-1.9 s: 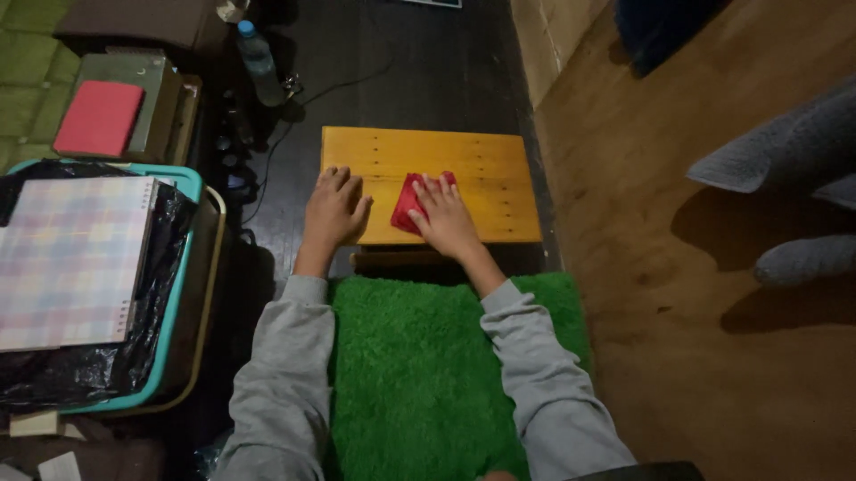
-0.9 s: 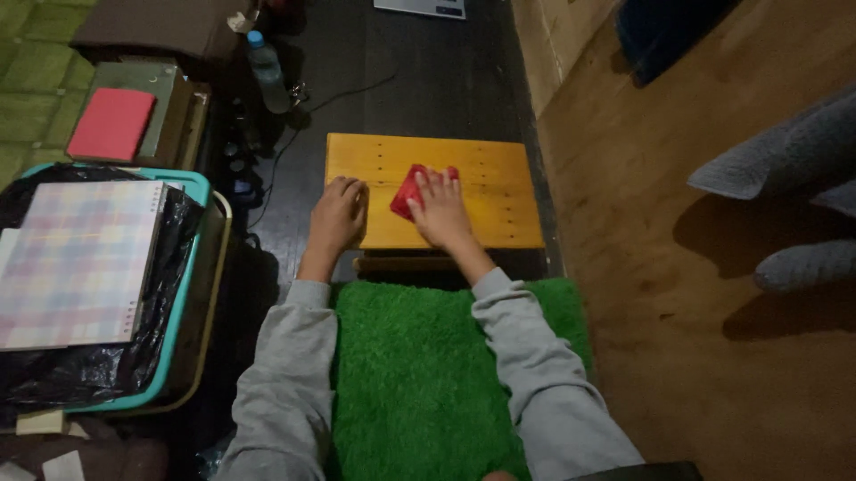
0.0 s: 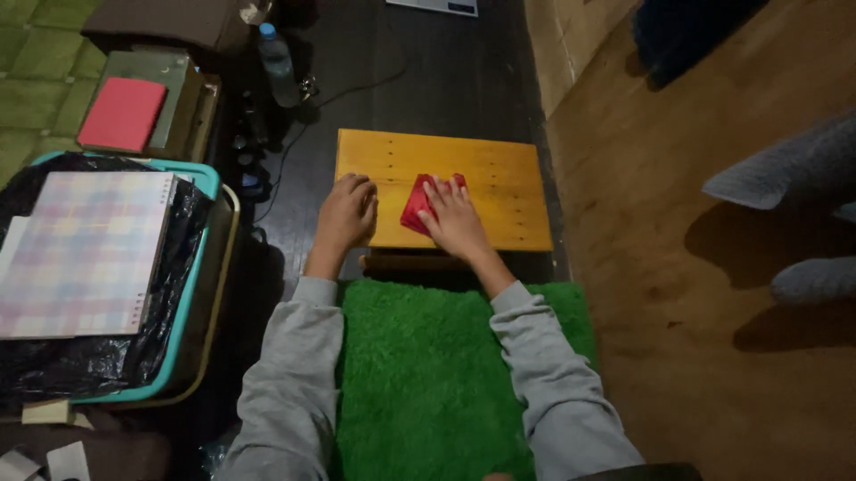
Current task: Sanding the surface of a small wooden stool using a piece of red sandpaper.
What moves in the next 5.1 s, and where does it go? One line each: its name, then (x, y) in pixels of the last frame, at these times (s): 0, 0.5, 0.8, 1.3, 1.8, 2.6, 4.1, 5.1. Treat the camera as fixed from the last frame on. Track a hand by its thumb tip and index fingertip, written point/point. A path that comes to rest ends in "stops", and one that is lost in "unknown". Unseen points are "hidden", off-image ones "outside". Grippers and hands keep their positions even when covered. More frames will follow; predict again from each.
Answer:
red sandpaper: (431, 203) (457, 211) (512, 199) (470, 164) (354, 212) (344, 151) (516, 199) (408, 222)
left hand: (374, 198)/(372, 186) (372, 195)/(372, 184) (373, 197)/(371, 182) (351, 177)/(353, 170) (284, 172)/(331, 158) (349, 173)/(335, 154) (369, 186)/(358, 174) (303, 172)/(329, 160)
right hand: (420, 214)/(429, 182) (445, 223)/(452, 190) (499, 204)/(513, 178) (456, 172)/(469, 144) (346, 230)/(340, 195) (330, 168)/(325, 136) (507, 201)/(526, 178) (395, 242)/(400, 205)

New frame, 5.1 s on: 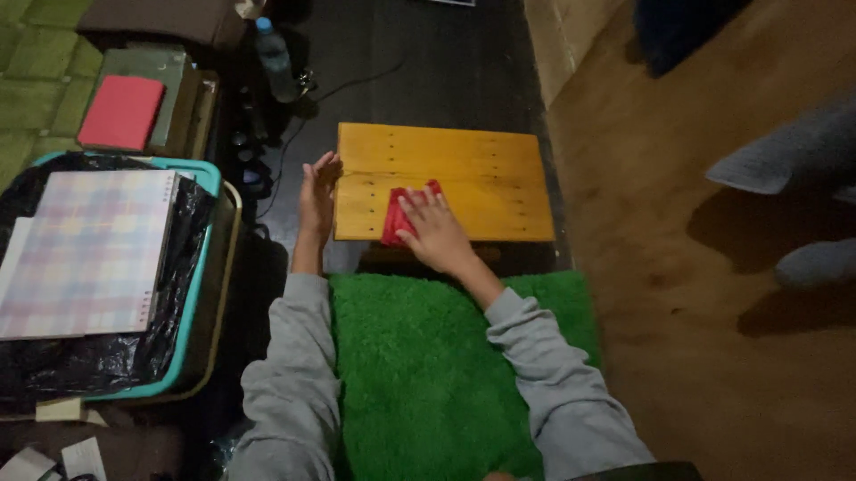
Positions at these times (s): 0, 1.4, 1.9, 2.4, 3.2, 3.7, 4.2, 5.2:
red sandpaper: (411, 214) (360, 137) (457, 139) (508, 146) (511, 198) (492, 205) (421, 213) (502, 190)
left hand: (305, 165)/(331, 153) (364, 180)/(348, 154) (368, 186)/(353, 164) (369, 188)/(354, 166) stops
right hand: (398, 234)/(402, 197) (345, 144)/(355, 115) (443, 137)/(458, 118) (497, 142)/(515, 125) (500, 202)/(516, 179) (478, 211)/(494, 185) (407, 223)/(418, 191) (490, 193)/(504, 169)

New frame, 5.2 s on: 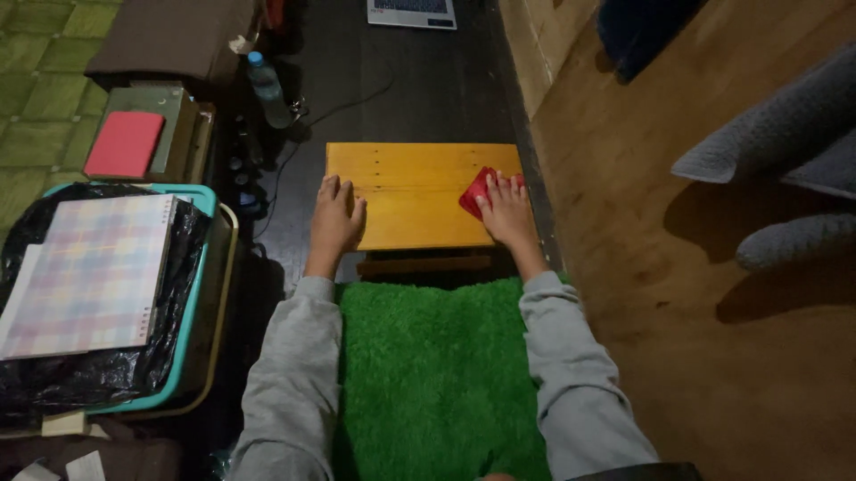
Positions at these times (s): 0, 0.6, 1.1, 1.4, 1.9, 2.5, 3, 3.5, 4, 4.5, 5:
red sandpaper: (491, 194) (471, 209) (450, 209) (461, 199) (412, 213) (391, 209) (411, 197) (396, 214) (375, 210) (380, 213) (374, 187)
right hand: (479, 197)/(492, 173) (461, 219)/(467, 190) (441, 219)/(445, 190) (449, 206)/(458, 180) (401, 225)/(403, 194) (379, 222)/(382, 191) (399, 206)/(405, 177) (386, 230)/(384, 198) (364, 226)/(358, 196) (367, 229)/(364, 197) (356, 199)/(360, 171)

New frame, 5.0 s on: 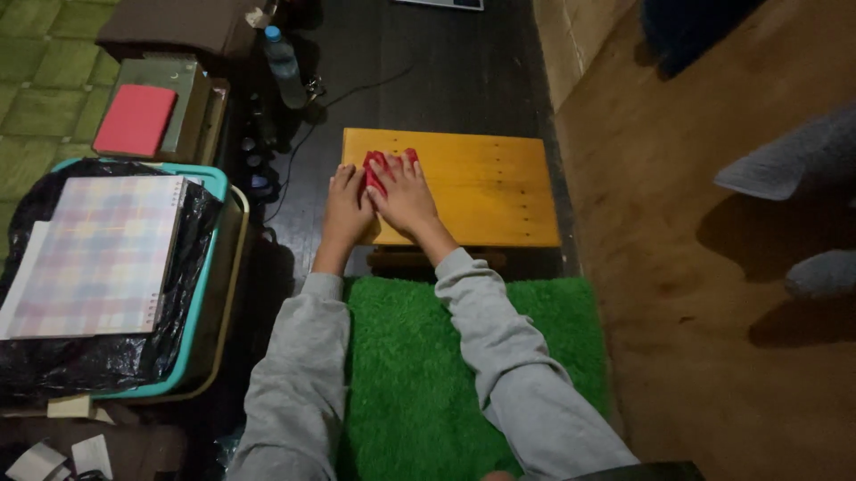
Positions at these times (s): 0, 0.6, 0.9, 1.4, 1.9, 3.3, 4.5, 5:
red sandpaper: (389, 178) (488, 161) (502, 186) (447, 200) (379, 187) (516, 160) (385, 200) (365, 189)
left hand: (367, 191)/(362, 169) (367, 191)/(362, 173) (366, 191)/(361, 175) (364, 191)/(358, 175) (359, 188)/(355, 166) (365, 191)/(357, 172) (336, 175)/(342, 163) (355, 190)/(347, 170)
right hand: (370, 190)/(375, 160) (471, 165)/(485, 140) (487, 190)/(500, 164) (432, 210)/(442, 180) (365, 200)/(364, 172) (503, 158)/(521, 139) (372, 216)/(375, 181) (359, 210)/(354, 183)

